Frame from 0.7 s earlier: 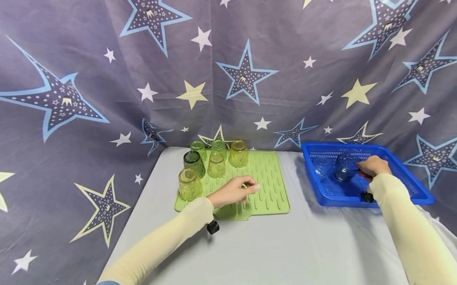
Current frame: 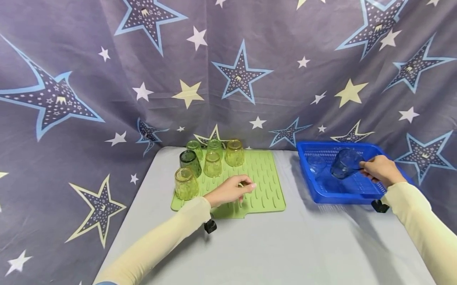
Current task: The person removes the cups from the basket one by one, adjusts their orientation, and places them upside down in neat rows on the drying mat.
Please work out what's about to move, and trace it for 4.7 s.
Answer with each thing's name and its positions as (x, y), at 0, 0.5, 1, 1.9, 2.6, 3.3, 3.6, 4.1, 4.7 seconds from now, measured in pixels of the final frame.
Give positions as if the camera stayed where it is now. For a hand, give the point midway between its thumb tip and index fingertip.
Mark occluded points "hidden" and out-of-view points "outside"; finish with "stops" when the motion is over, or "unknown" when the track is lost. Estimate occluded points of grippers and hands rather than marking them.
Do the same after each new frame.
dark smoky gray glass cup: (346, 164) (334, 169) (331, 167) (295, 178) (281, 182) (262, 177) (252, 172) (230, 175) (217, 182)
left hand: (250, 187) (249, 185) (249, 186) (262, 186) (265, 176) (247, 166) (239, 160) (226, 164) (216, 172)
right hand: (351, 169) (341, 174) (338, 173) (306, 183) (294, 187) (308, 183) (312, 183) stops

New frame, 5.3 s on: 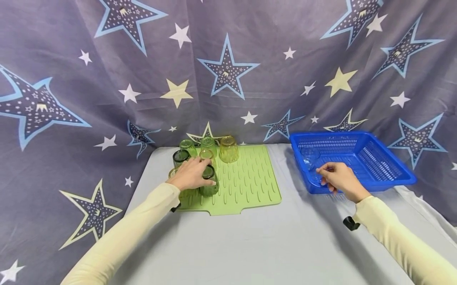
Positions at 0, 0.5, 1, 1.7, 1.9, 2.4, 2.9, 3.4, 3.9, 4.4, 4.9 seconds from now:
clear glass cup: (309, 158) (309, 158) (309, 158) (309, 158) (309, 158) (311, 157) (320, 157) (323, 153) (312, 158) (288, 163) (272, 176)
left hand: (209, 171) (210, 165) (232, 170) (242, 174) (241, 173) (241, 174) (240, 173) (243, 175) (247, 176) (251, 177) (255, 177)
right hand: (310, 171) (316, 160) (315, 157) (309, 159) (310, 160) (314, 162) (325, 159) (328, 156) (320, 161) (297, 167) (282, 179)

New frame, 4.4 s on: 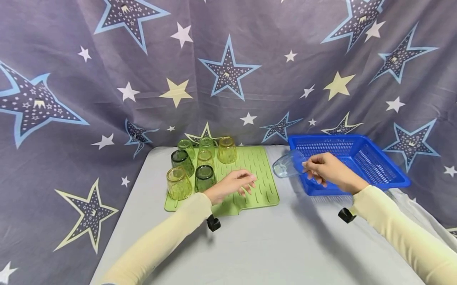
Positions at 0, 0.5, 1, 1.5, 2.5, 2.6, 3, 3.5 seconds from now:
clear glass cup: (288, 165) (273, 178) (267, 180) (257, 171) (231, 160) (231, 160) (230, 164) (229, 166)
left hand: (250, 178) (255, 178) (254, 175) (245, 161) (228, 154) (228, 155) stops
right hand: (297, 169) (282, 181) (275, 183) (295, 176) (306, 185) stops

